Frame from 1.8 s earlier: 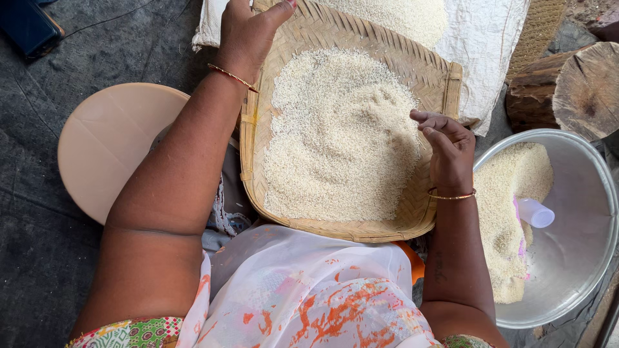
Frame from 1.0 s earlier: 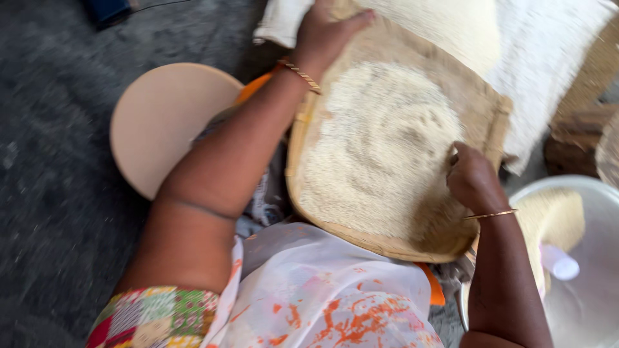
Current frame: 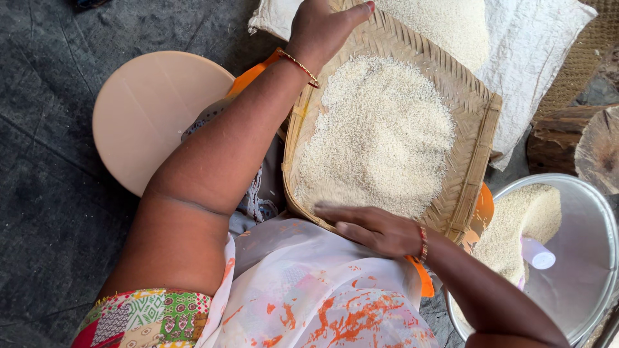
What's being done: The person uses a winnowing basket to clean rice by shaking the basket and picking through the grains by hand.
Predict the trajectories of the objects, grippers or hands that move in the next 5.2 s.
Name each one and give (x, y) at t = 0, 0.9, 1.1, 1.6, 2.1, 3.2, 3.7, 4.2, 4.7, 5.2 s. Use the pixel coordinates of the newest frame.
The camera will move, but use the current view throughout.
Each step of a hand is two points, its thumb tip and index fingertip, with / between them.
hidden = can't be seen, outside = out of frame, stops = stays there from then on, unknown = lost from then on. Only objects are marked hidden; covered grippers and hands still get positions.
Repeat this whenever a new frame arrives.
woven bamboo winnowing basket with rice: (385, 130) (386, 135) (386, 137) (386, 136) (385, 136) (390, 144) (381, 135) (382, 142) (380, 148) (385, 146)
left hand: (370, 11)/outside (370, 10)/(359, 2) (372, 11)/outside (373, 11)/outside (372, 13)/(358, 2) outside outside (358, 4)/outside outside (362, 0)/outside
right hand: (337, 228)/(317, 211) (420, 144)/(418, 128) (432, 130)/(429, 116) (391, 142)/(387, 132) (412, 164)/(415, 155) (433, 177)/(436, 173) (414, 181)/(413, 175) (404, 201)/(400, 191) (446, 143)/(425, 146) (426, 143)/(416, 140)

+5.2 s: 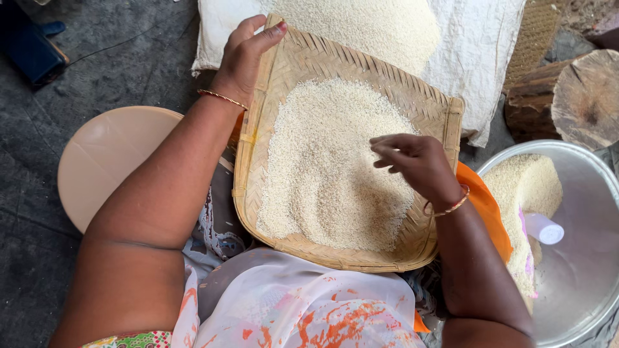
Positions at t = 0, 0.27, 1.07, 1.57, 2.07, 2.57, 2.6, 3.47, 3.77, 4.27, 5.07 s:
left hand: (279, 29)/(267, 15) (276, 28)/(263, 15) (277, 27)/(262, 17) (273, 24)/(266, 17) (276, 22)/(266, 14) (281, 27)/(268, 13) (281, 27)/(268, 12) (288, 32)/(284, 4) (288, 33)/(284, 15) (285, 31)/(281, 6) (286, 33)/(286, 10)
right hand: (383, 144)/(375, 143) (360, 121)/(358, 115) (380, 114)/(369, 120) (484, 118)/(489, 105) (310, 161)/(305, 131) (380, 133)/(378, 128) (373, 136)/(369, 129) (386, 188)/(378, 183) (370, 253)/(352, 242) (344, 177)/(318, 163) (380, 151)/(379, 143)

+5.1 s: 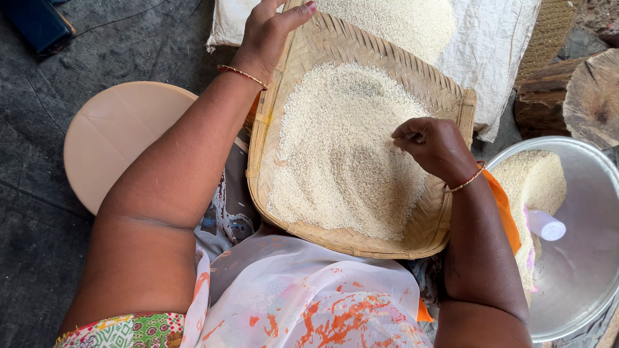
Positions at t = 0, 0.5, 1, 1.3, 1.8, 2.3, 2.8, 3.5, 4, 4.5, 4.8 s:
right hand: (396, 145)/(395, 136) (374, 146)/(371, 137) (400, 126)/(395, 128) (409, 123)/(396, 127) (408, 123)/(405, 121) (443, 127)/(443, 119) (397, 131)/(396, 122) (415, 120)/(412, 122) (401, 128)/(400, 121) (440, 106)/(423, 110) (433, 112)/(418, 112)

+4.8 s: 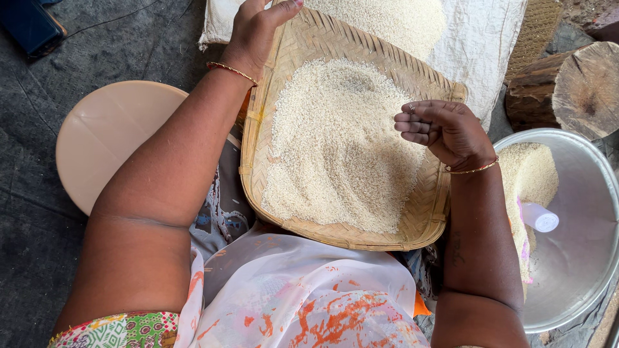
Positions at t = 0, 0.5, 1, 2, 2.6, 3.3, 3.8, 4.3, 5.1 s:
left hand: (296, 9)/outside (298, 9)/outside (297, 11)/outside (294, 12)/(298, 3) (295, 10)/outside (293, 13)/(298, 9) (295, 13)/(300, 7) (293, 11)/(297, 7) (291, 10)/(294, 3)
right hand: (423, 108)/(408, 109) (409, 113)/(404, 109) (405, 122)/(402, 117) (393, 125)/(394, 117) (425, 103)/(411, 108) (418, 113)/(406, 107) (438, 105)/(440, 96) (483, 102)/(480, 94) (409, 130)/(399, 119)

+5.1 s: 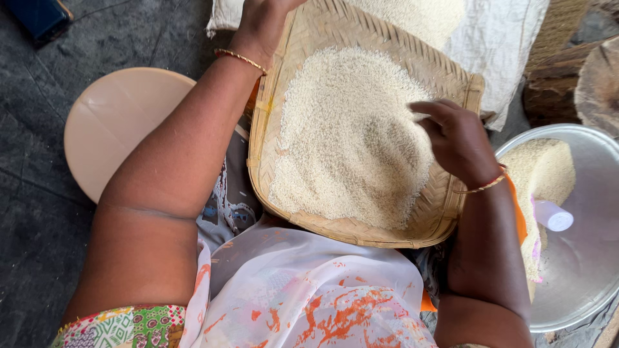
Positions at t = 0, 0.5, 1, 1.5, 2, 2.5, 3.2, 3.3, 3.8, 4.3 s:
left hand: outside outside (311, 1)/outside outside (320, 4)/outside outside stops
right hand: (422, 125)/(411, 113) (368, 183)/(368, 165) (419, 222)/(401, 227) (356, 187)/(337, 180) (332, 219)/(309, 215) (344, 167)/(322, 138) (320, 216)/(317, 214) (301, 216)/(291, 213) (380, 134)/(375, 127) (375, 137)/(375, 132)

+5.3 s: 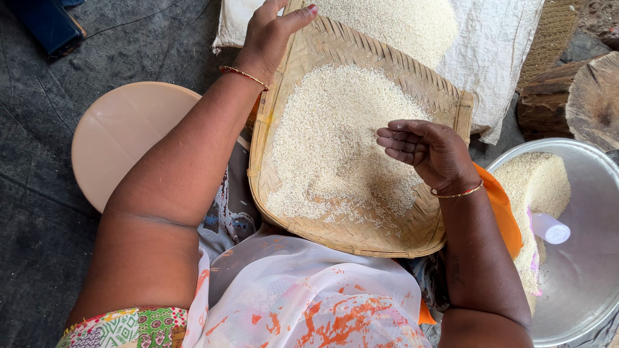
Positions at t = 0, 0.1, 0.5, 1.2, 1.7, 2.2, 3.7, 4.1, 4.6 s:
left hand: (311, 18)/outside (311, 19)/outside (309, 17)/outside (309, 18)/outside (310, 17)/outside (311, 17)/outside stops
right hand: (416, 124)/(394, 126) (415, 124)/(393, 123) (404, 139)/(391, 123) (391, 142)/(391, 135) (379, 147)/(380, 140) (406, 124)/(397, 128) (410, 125)/(390, 125) (415, 117)/(388, 123) (387, 133)/(385, 126)

